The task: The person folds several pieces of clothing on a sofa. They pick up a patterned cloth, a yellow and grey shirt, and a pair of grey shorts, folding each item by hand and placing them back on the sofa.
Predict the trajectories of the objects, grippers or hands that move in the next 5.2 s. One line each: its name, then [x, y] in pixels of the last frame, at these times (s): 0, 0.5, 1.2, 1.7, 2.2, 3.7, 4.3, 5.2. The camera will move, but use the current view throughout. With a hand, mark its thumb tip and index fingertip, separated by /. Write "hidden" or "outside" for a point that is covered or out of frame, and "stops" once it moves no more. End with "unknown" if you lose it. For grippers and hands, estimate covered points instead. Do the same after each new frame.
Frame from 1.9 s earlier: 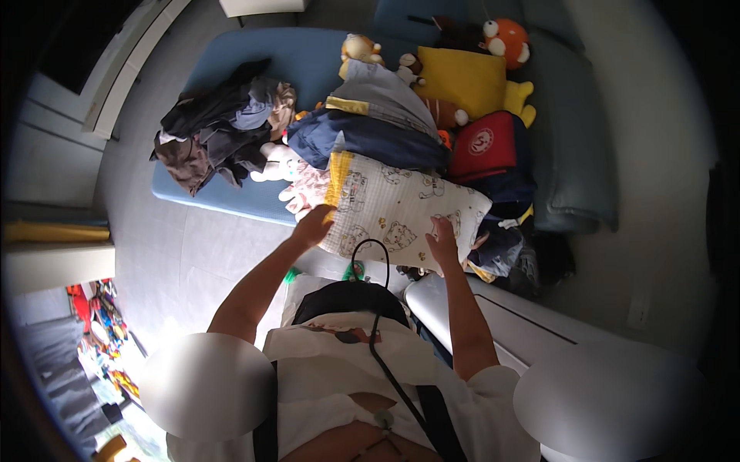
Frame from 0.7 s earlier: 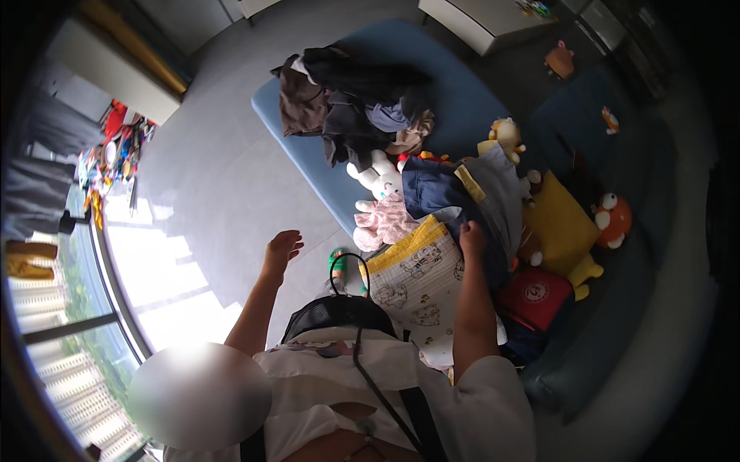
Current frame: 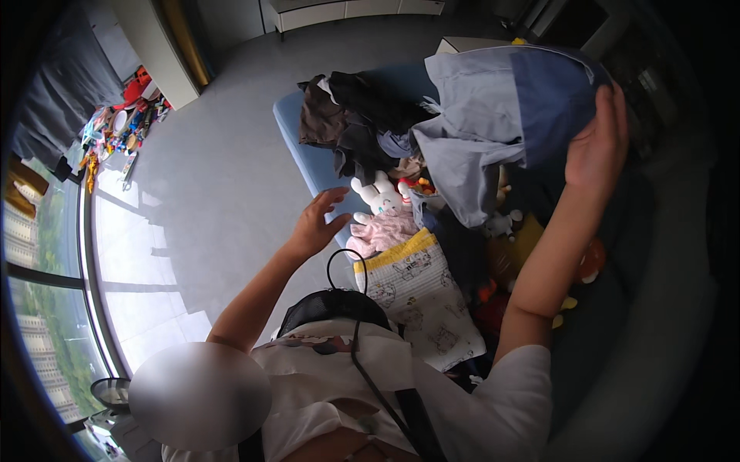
blue, grey and yellow patterned pillowcase: [503, 121] [288, 135] [146, 185] [157, 210] [168, 215] [155, 268] [161, 218] [190, 202]
left hand: [347, 216]/[346, 191] [258, 225]/[261, 213] [211, 240]/[191, 226] [198, 236]/[181, 234] [134, 236]/[143, 229] [82, 302]/[85, 285] [81, 283]/[85, 276] [104, 258]/[107, 253]
right hand: [610, 88]/[599, 70] [306, 20]/[295, 15] [124, 110]/[114, 107] [103, 154]/[89, 160] [204, 75]/[193, 74] [224, 174]/[241, 175] [239, 43]/[236, 55] [280, 42]/[280, 42]

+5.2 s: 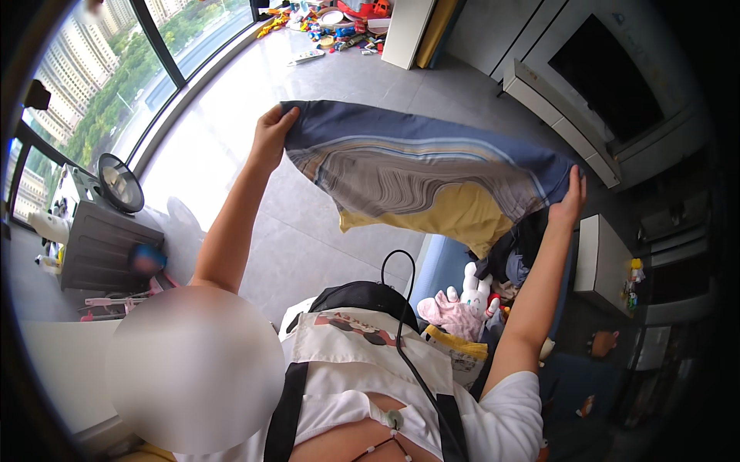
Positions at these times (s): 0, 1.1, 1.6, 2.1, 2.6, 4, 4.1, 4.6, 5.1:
blue, grey and yellow patterned pillowcase: [416, 173] [450, 182] [456, 193] [451, 216] [443, 188] [375, 220] [380, 218] [434, 221] [442, 221]
left hand: [295, 110]/[301, 110] [392, 123]/[388, 114] [374, 128]/[379, 132] [348, 167]/[354, 167] [319, 122]/[321, 123] [353, 200]/[347, 190] [339, 207]/[335, 201] [343, 227]/[343, 217] [338, 216]/[340, 212]
right hand: [577, 166]/[573, 162] [559, 197]/[563, 200] [586, 207]/[585, 205] [588, 210]/[587, 207] [595, 210]/[593, 211] [437, 185]/[439, 177] [454, 178]/[455, 169] [560, 172]/[552, 159] [578, 188]/[567, 163]

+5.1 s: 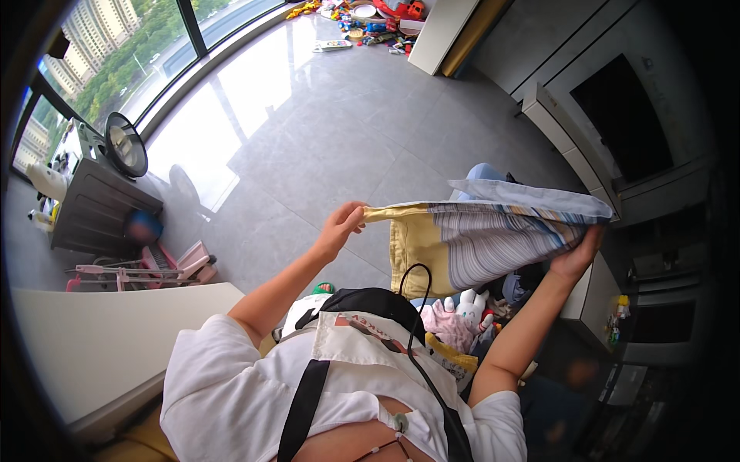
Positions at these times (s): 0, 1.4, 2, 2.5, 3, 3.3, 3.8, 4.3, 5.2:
blue, grey and yellow patterned pillowcase: [474, 237] [505, 256] [450, 209] [429, 206] [423, 210] [430, 216] [436, 206] [440, 208] [454, 206]
left hand: [366, 215]/[367, 211] [423, 216]/[428, 217] [384, 123]/[391, 119] [363, 100]/[368, 93] [352, 110]/[356, 107] [355, 119]/[359, 115] [357, 127]/[359, 122] [357, 119]/[351, 119] [366, 115]/[370, 108]
right hand: [600, 226]/[592, 201] [616, 261]/[597, 262] [552, 247]/[571, 228] [518, 253]/[522, 250] [513, 255]/[526, 259] [535, 242]/[540, 244] [549, 240]/[554, 241] [551, 237]/[558, 243] [560, 234]/[569, 240]

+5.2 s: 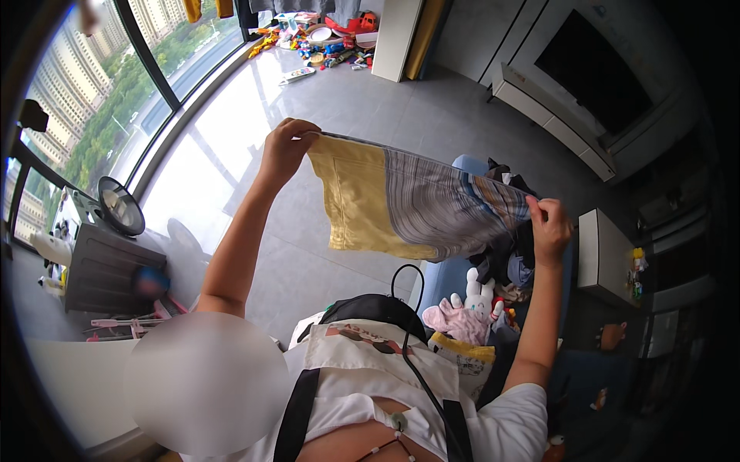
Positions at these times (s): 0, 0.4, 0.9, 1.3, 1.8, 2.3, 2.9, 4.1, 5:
blue, grey and yellow patterned pillowcase: [410, 200] [403, 174] [395, 191] [376, 194] [374, 202] [382, 231] [442, 234] [462, 255] [440, 230]
left hand: [312, 137]/[315, 129] [337, 104]/[342, 88] [360, 108]/[376, 93] [366, 122]/[384, 108] [356, 135]/[366, 123] [409, 193]/[408, 174] [368, 246]/[366, 233] [348, 264]/[348, 260] [340, 198]/[320, 197]
right hand: [532, 200]/[542, 204] [536, 217]/[542, 208] [514, 225]/[515, 220] [447, 206]/[456, 199] [485, 212]/[492, 210] [420, 185]/[426, 184] [554, 180]/[550, 172] [631, 218]/[619, 207] [593, 233]/[588, 230]

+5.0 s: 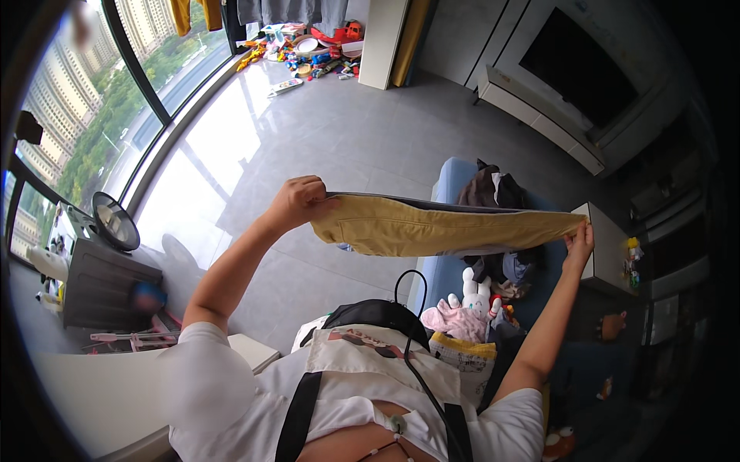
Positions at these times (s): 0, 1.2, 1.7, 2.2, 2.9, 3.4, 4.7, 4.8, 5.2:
blue, grey and yellow patterned pillowcase: [434, 228] [456, 243] [426, 212] [402, 186] [408, 195] [405, 202] [438, 232] [453, 232] [461, 250]
left hand: [335, 201]/[316, 201] [321, 242]/[329, 244] [287, 195]/[291, 192] [272, 156]/[275, 153] [281, 129]/[283, 122] [304, 120]/[291, 112] [355, 216]/[361, 206] [332, 213]/[337, 205] [352, 232]/[345, 218]
right hand: [584, 222]/[579, 219] [583, 200]/[578, 195] [564, 187]/[563, 172] [578, 187]/[577, 182] [571, 229]/[575, 224] [570, 227]/[577, 229] [514, 195]/[517, 193] [554, 200]/[554, 198] [584, 207]/[578, 207]

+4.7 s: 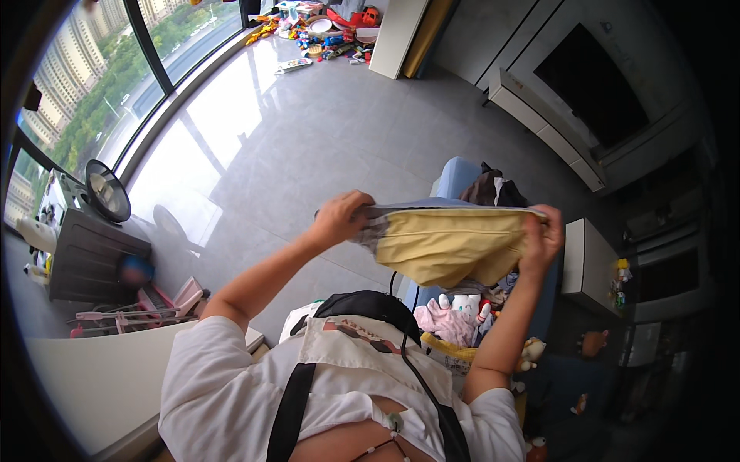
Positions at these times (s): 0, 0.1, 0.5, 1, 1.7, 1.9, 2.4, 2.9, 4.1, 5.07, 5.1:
blue, grey and yellow patterned pillowcase: [449, 240] [464, 242] [473, 264] [473, 267] [462, 264] [462, 272] [473, 279] [465, 263] [369, 181] [320, 160] [320, 161]
left hand: [362, 212]/[369, 203] [338, 207]/[343, 199] [359, 231]/[353, 215] [357, 218]/[354, 215] [330, 209]/[328, 205] [382, 233]/[378, 204] [446, 257]/[455, 234] [450, 226]/[451, 216] [396, 88]/[406, 100] [311, 76]/[318, 78] [311, 76]/[317, 78]
right hand: [530, 214]/[532, 212] [568, 225]/[568, 222] [597, 238]/[591, 236] [592, 243]/[587, 241] [579, 246]/[576, 240] [568, 238]/[565, 234] [565, 241]/[564, 235] [561, 232]/[561, 230] [446, 273]/[443, 274] [399, 216]/[398, 212] [394, 216]/[394, 211]

